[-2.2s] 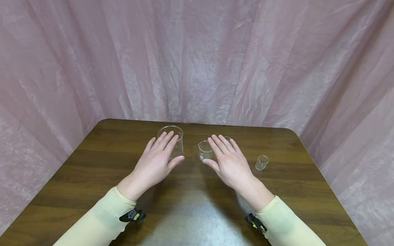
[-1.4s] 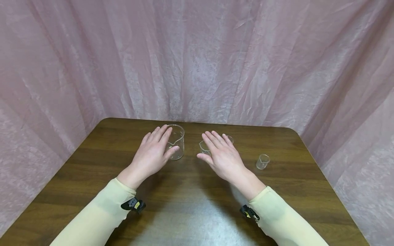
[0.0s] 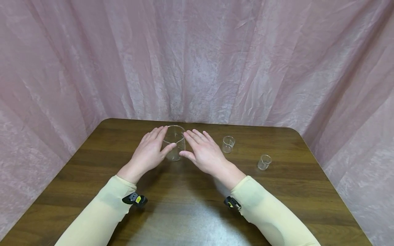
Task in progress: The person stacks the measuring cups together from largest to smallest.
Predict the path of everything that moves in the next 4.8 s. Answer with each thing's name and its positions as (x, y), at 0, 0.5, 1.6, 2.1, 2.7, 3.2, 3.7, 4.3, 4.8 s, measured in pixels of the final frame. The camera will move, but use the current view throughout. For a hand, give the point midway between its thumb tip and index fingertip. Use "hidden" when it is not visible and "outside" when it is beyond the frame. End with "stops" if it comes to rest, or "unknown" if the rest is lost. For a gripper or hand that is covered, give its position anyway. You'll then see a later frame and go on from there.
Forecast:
large glass beaker: (174, 143) (176, 145) (180, 157) (183, 159) (186, 163) (190, 166) (194, 168) stops
left hand: (170, 135) (170, 138) (176, 144) (176, 145) (181, 152) (184, 155) (187, 158) (190, 159) (194, 159)
right hand: (181, 143) (181, 147) (190, 156) (191, 154) (192, 158) (197, 159) (201, 160) stops

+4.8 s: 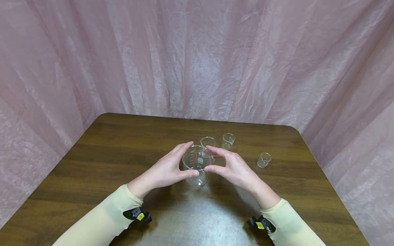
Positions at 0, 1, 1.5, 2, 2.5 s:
right hand: (203, 156) (205, 154) (210, 142) (209, 142) (206, 142)

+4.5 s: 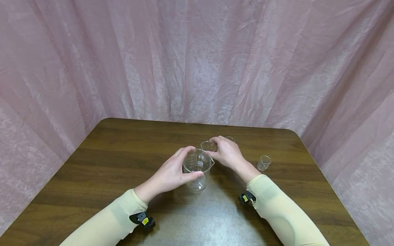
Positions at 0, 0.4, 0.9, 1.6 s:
medium glass beaker: (209, 150) (210, 147) (211, 144) (215, 142)
right hand: (206, 147) (206, 143) (208, 140) (212, 137)

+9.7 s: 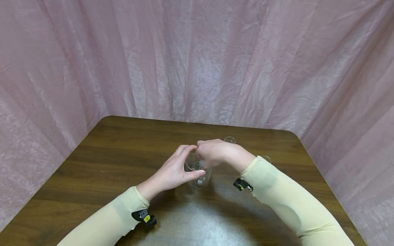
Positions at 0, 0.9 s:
right hand: (201, 168) (200, 158)

